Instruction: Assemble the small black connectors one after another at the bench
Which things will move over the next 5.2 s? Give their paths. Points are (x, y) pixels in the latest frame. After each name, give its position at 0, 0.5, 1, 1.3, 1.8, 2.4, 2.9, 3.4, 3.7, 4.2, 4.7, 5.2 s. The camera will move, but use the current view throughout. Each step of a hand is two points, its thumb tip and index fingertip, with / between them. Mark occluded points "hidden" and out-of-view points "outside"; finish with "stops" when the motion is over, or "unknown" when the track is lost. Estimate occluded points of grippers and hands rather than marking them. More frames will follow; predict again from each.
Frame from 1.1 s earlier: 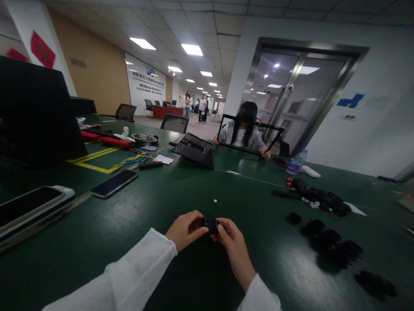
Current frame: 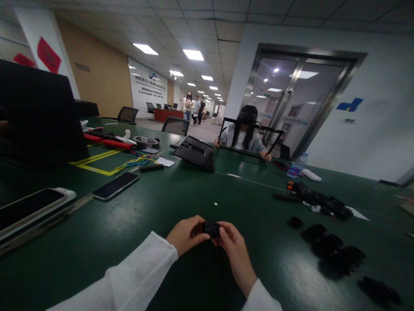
black connector body: (215, 231) (215, 230) (216, 230) (215, 229) (223, 223) (314, 234) (313, 238) (311, 245) (311, 245) hidden hidden hidden
black connector cap: (206, 228) (206, 227) (207, 227) (207, 225) (197, 211) (198, 212) (197, 211) (202, 226) (209, 230) (293, 228) (282, 232) (282, 232)
left hand: (207, 235)/(206, 227) (206, 235)/(204, 229) (203, 235)/(210, 220) (207, 230)/(211, 220) (198, 214)/(201, 206) (197, 213)/(200, 206) (197, 213)/(200, 206) (207, 229)/(211, 222) (208, 236)/(213, 223) stops
right hand: (221, 227)/(218, 225) (220, 228)/(217, 225) (222, 227)/(219, 225) (220, 230)/(218, 224) (231, 226)/(229, 217) (308, 230)/(315, 225) (309, 235)/(314, 229) (211, 246)/(207, 224) (219, 238)/(215, 225) (289, 227)/(299, 221) (306, 235)/(309, 231) (303, 231)/(304, 227)

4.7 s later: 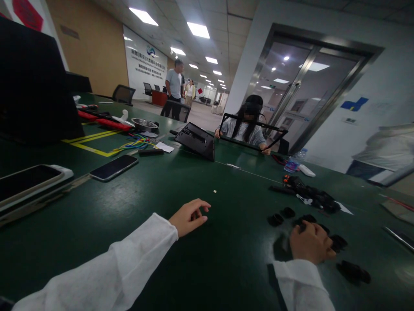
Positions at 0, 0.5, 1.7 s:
right hand: (298, 224)/(301, 220) (296, 220)/(297, 216) (281, 215)/(281, 214)

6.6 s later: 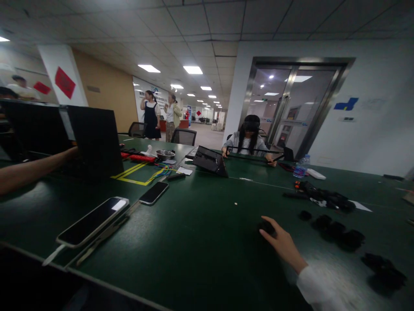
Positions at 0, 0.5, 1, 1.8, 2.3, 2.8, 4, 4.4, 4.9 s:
black connector body: (268, 228) (250, 224) (244, 221) stops
right hand: (263, 230)/(262, 218) (249, 222)/(249, 216) (251, 220)/(246, 215) (249, 227)/(246, 220) (250, 225)/(247, 219) (249, 230)/(246, 222) (251, 228)/(250, 222) (250, 231)/(248, 224) (252, 226)/(250, 221)

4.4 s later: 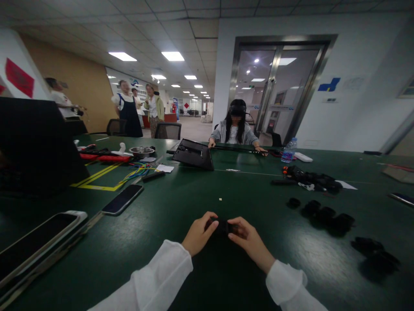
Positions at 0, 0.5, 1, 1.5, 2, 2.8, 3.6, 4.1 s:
left hand: (217, 223)/(218, 219) (218, 231)/(221, 213) (219, 225)/(217, 230) (218, 234)/(218, 224) (219, 229)/(220, 215) (217, 232)/(222, 214) (219, 231)/(217, 225) (219, 230)/(220, 218)
right hand: (230, 234)/(229, 225) (234, 228)/(232, 221) (231, 234)/(229, 225) (233, 224)/(229, 221) stops

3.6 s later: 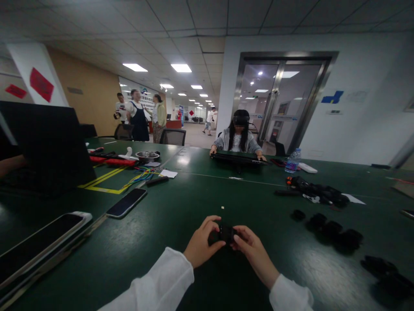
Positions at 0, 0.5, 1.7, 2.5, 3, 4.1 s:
left hand: (221, 241)/(220, 234) (222, 239)/(222, 227) (223, 244)/(224, 226) (221, 243)/(221, 232) (219, 242)/(225, 226) (223, 243)/(224, 227)

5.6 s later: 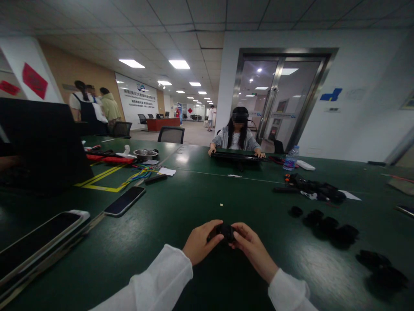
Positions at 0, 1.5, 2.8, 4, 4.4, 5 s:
left hand: (220, 236)/(222, 223) (219, 241)/(222, 223) (219, 241)/(223, 221) (219, 240)/(219, 232) (220, 236)/(220, 224) (222, 246)/(224, 227)

